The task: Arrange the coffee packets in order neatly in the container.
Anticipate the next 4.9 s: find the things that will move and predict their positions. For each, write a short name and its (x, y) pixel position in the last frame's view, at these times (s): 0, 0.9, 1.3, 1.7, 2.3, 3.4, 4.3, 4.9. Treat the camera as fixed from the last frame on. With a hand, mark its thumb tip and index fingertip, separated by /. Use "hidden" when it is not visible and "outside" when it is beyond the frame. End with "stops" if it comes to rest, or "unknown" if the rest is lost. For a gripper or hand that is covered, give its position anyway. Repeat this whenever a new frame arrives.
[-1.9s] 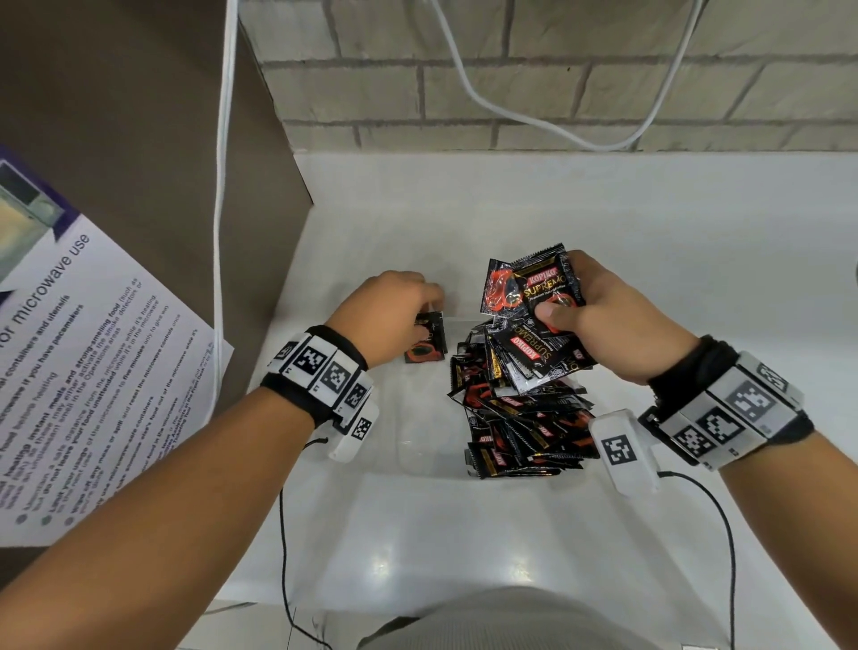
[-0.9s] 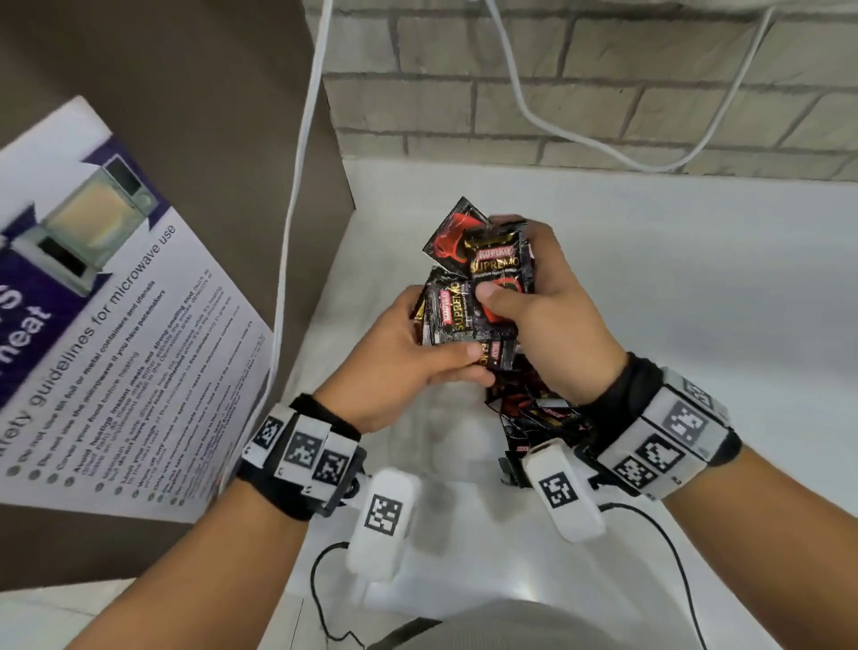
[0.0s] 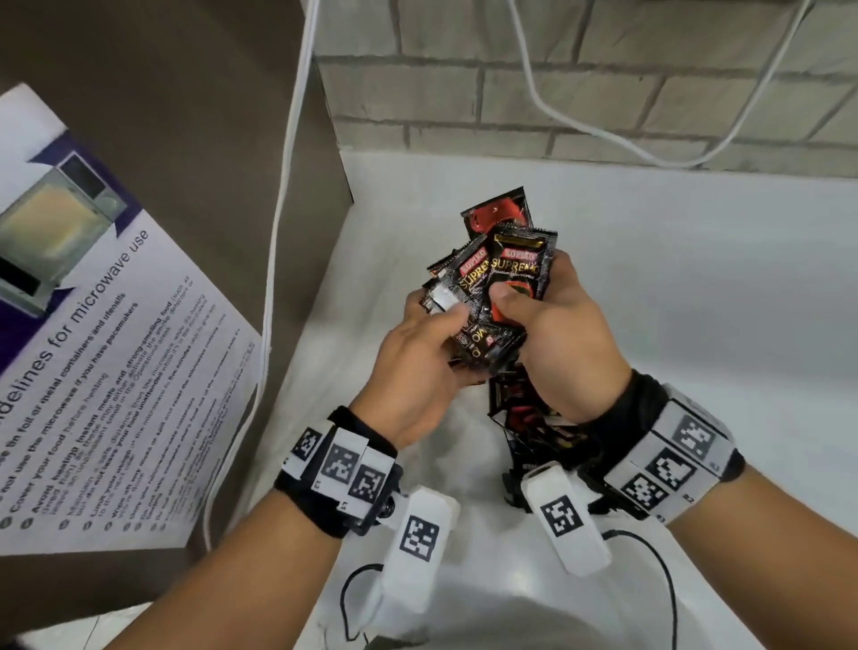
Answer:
bunch of black coffee packets: (491, 281) (451, 331) (440, 352) (431, 350) (389, 358) (391, 371) (427, 366) (439, 358)
black and red coffee packet: hidden (452, 365) (455, 372) (475, 345) (464, 364) (464, 372) hidden hidden
black and red coffee packet: hidden hidden hidden hidden (404, 385) (401, 401) (501, 348) (505, 331)
left hand: (463, 305)/(465, 289) (461, 320)/(458, 301) (470, 335)/(458, 313) (456, 325)/(457, 315) (414, 346)/(402, 325) (405, 370)/(411, 349) (446, 344)/(446, 334) (466, 350)/(463, 334)
right hand: (490, 288)/(504, 259) (483, 289)/(475, 229) (468, 292)/(450, 285) (474, 344)/(462, 295) (473, 354)/(478, 344) (475, 326)/(471, 324) (489, 326)/(479, 313) (514, 310)/(497, 303)

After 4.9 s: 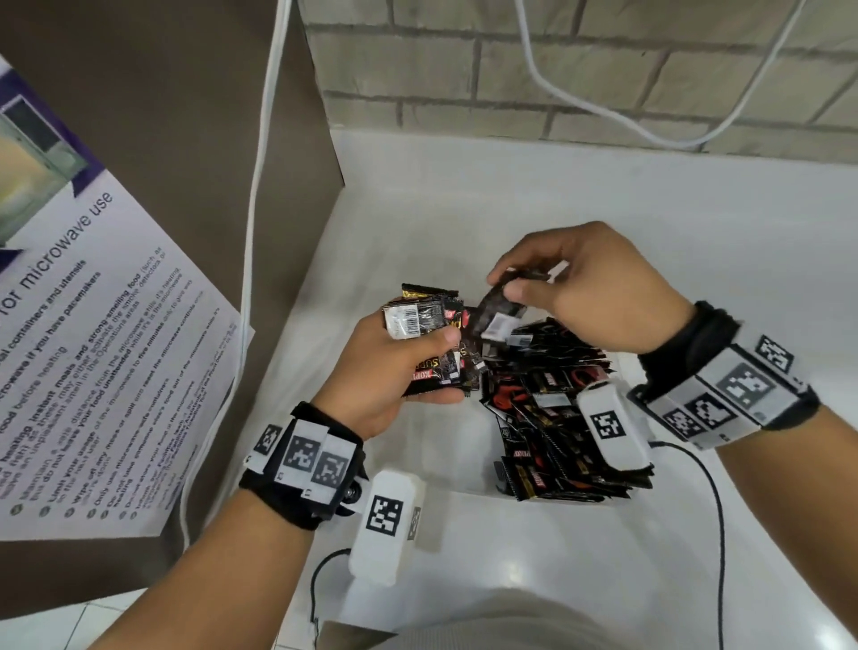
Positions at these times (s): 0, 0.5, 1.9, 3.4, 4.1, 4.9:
bunch of black coffee packets: (429, 340) (428, 321) (375, 321) (391, 338) (391, 327) (367, 326)
black and red coffee packet: (499, 311) (494, 299) (453, 349) hidden hidden hidden
black and red coffee packet: hidden hidden (364, 311) (443, 346) (448, 330) (449, 369)
black and red coffee packet: hidden hidden hidden hidden (387, 320) (354, 315)
left hand: (458, 332)/(455, 316) (458, 311)/(468, 302) (399, 319)/(401, 298) (411, 325)/(425, 313) (427, 358)/(429, 318) (390, 339)/(391, 312)
right hand: (508, 290)/(491, 282) (525, 313)/(502, 307) (462, 336)/(474, 325) (436, 327)/(451, 317) (467, 305)/(451, 286) (462, 355)/(472, 354)

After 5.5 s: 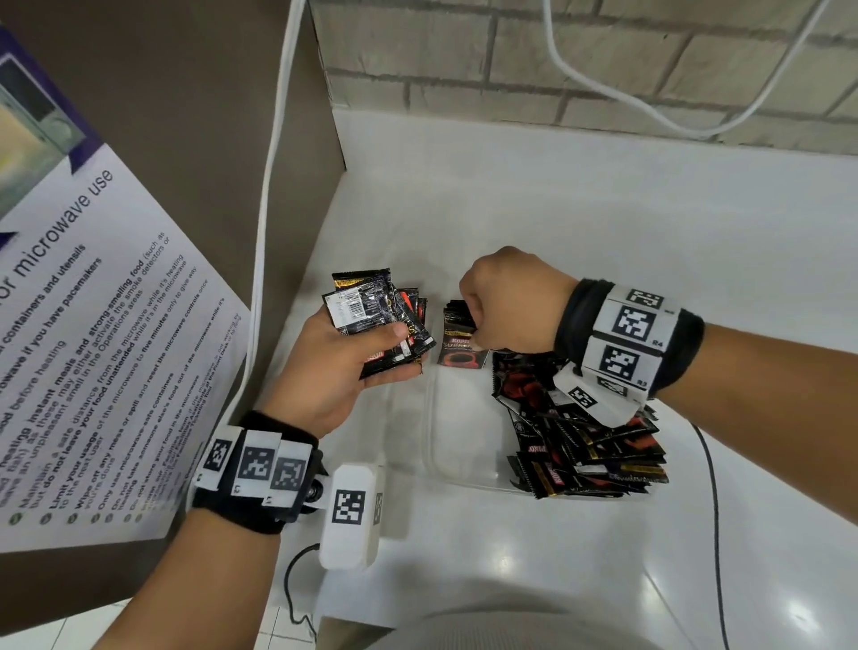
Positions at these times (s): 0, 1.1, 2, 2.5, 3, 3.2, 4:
bunch of black coffee packets: (378, 319) (433, 335) (412, 306) (397, 319) (381, 315) (379, 318) (395, 316)
black and red coffee packet: (365, 308) (487, 326) (465, 318) (483, 327) (467, 347) (464, 343) (471, 356)
black and red coffee packet: hidden hidden (421, 306) (399, 323) (381, 317) (382, 319) (397, 317)
left hand: (404, 331)/(401, 303) (459, 339)/(465, 310) (449, 339)/(451, 295) (412, 331)/(415, 301) (394, 324)/(397, 296) (395, 326)/(399, 300) (410, 345)/(422, 299)
right hand: (478, 326)/(487, 318) (494, 301)/(491, 301) (505, 336)/(469, 335) (491, 294)/(489, 283) (478, 336)/(474, 335) (471, 322)/(476, 316) (445, 280)/(468, 279)

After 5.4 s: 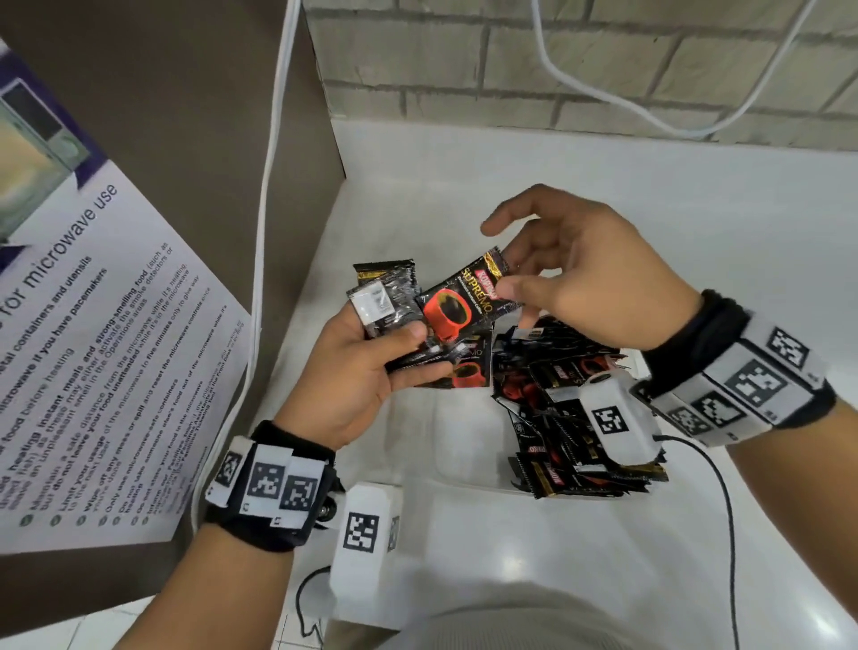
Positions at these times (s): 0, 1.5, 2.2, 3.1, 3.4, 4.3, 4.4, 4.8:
bunch of black coffee packets: (397, 315) (382, 324) (470, 356) (451, 328) (450, 335) (418, 328) (418, 327) (425, 338)
black and red coffee packet: (465, 298) (460, 358) hidden hidden hidden hidden hidden hidden
black and red coffee packet: hidden (366, 310) (466, 340) (480, 335) (476, 340) (445, 337) (449, 341) (464, 360)
black and red coffee packet: hidden hidden hidden hidden hidden (401, 327) (403, 330) (415, 341)
left hand: (423, 329)/(421, 296) (394, 336)/(398, 305) (474, 373)/(469, 314) (456, 323)/(492, 320) (456, 337)/(477, 314) (439, 357)/(446, 308) (440, 362)/(445, 312) (451, 379)/(443, 321)
right hand: (501, 290)/(490, 241) (468, 340)/(476, 331) (463, 321)/(443, 251) (471, 312)/(447, 269) (464, 321)/(441, 277) (482, 368)/(436, 352) (476, 343)/(448, 333) (458, 321)/(470, 313)

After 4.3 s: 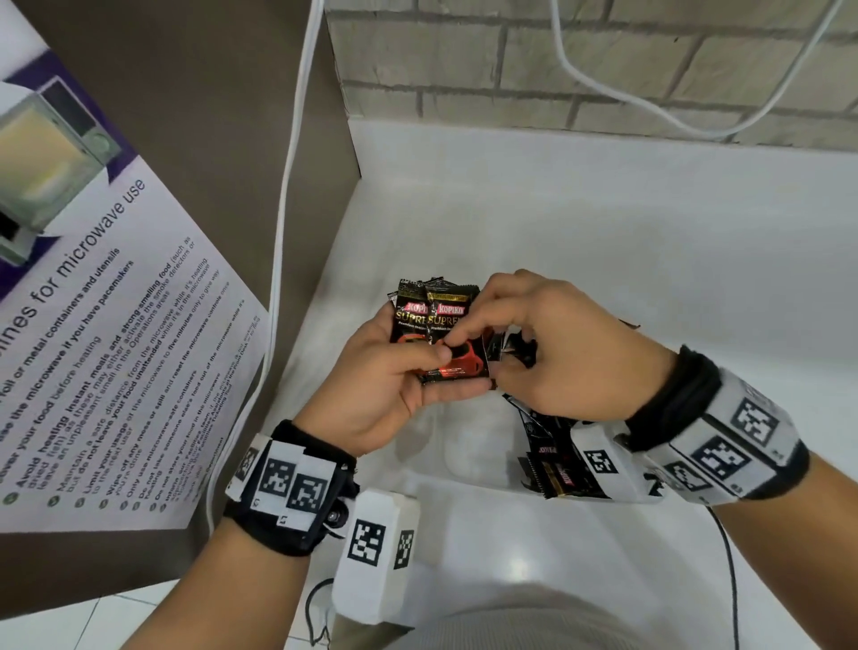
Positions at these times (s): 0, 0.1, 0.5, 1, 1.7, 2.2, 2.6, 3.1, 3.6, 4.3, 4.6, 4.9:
bunch of black coffee packets: (432, 326) (431, 325) (438, 335) (431, 326) (387, 321) (387, 329) (389, 328) (391, 328) (391, 325) (398, 321) (416, 313) (425, 307)
black and red coffee packet: (459, 335) (462, 339) (477, 358) (477, 343) (472, 367) (473, 374) (470, 400) (465, 377) (469, 367) (471, 365) (473, 353) (478, 353)
black and red coffee packet: (414, 324) (416, 327) (429, 338) (422, 330) (375, 323) (376, 329) (377, 329) (382, 329) (381, 327) (389, 321) (408, 312) (414, 304)
left hand: (452, 354)/(460, 306) (453, 360)/(459, 310) (463, 377)/(456, 319) (466, 367)/(452, 312) (407, 339)/(399, 305) (404, 340)/(402, 313) (405, 341)/(404, 314) (409, 341)/(408, 314) (409, 340)/(408, 313) (413, 333)/(415, 312) (430, 324)/(436, 305) (439, 317)/(441, 300)
right hand: (495, 366)/(449, 349) (490, 341)/(462, 330) (472, 319)/(483, 311) (475, 297)/(472, 299) (480, 361)/(476, 347) (478, 351)/(479, 338) (470, 410)/(484, 423) (469, 451)/(462, 409) (470, 451)/(467, 413) (468, 454)/(464, 410) (465, 448)/(454, 380) (460, 442)/(453, 372)

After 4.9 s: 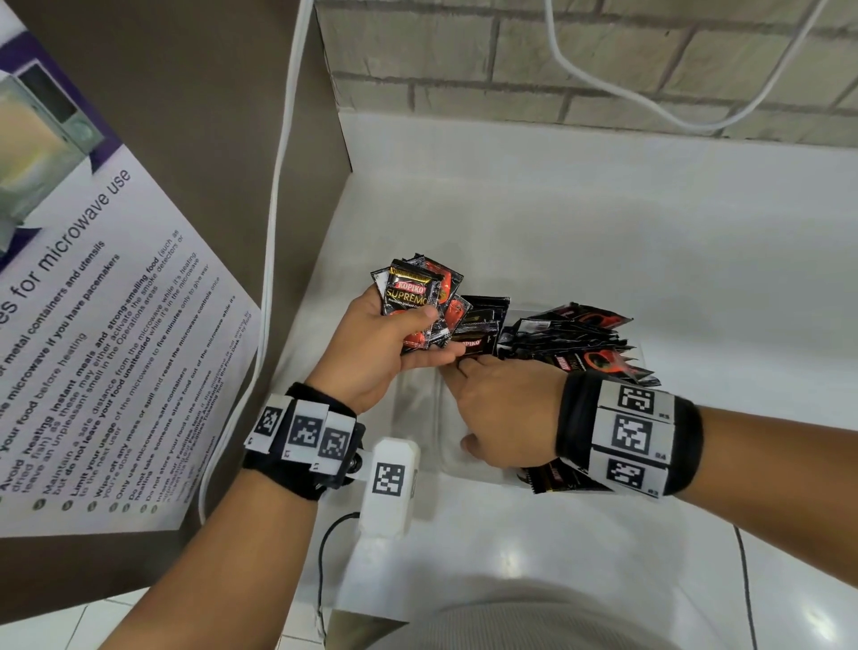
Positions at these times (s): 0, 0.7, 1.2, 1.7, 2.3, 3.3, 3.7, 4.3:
bunch of black coffee packets: (420, 302) (387, 310) (398, 320) (388, 310) (424, 313) (378, 320) (381, 328) (385, 329)
black and red coffee packet: (409, 299) (376, 312) (389, 320) (379, 310) (465, 333) (477, 370) (467, 353) (464, 364)
black and red coffee packet: hidden hidden hidden hidden (415, 309) (372, 322) (377, 332) (381, 333)
left hand: (434, 311)/(435, 294) (397, 327)/(403, 300) (409, 331)/(419, 309) (399, 325)/(404, 297) (465, 351)/(456, 304) (383, 320)/(390, 299) (385, 328)/(393, 311) (388, 330)/(396, 314)
right hand: (457, 436)/(449, 367) (460, 439)/(482, 423) (453, 430)/(455, 387) (453, 428)/(462, 399) (455, 320)/(467, 278) (474, 351)/(474, 346) (472, 330)/(476, 325) (462, 348)/(479, 341)

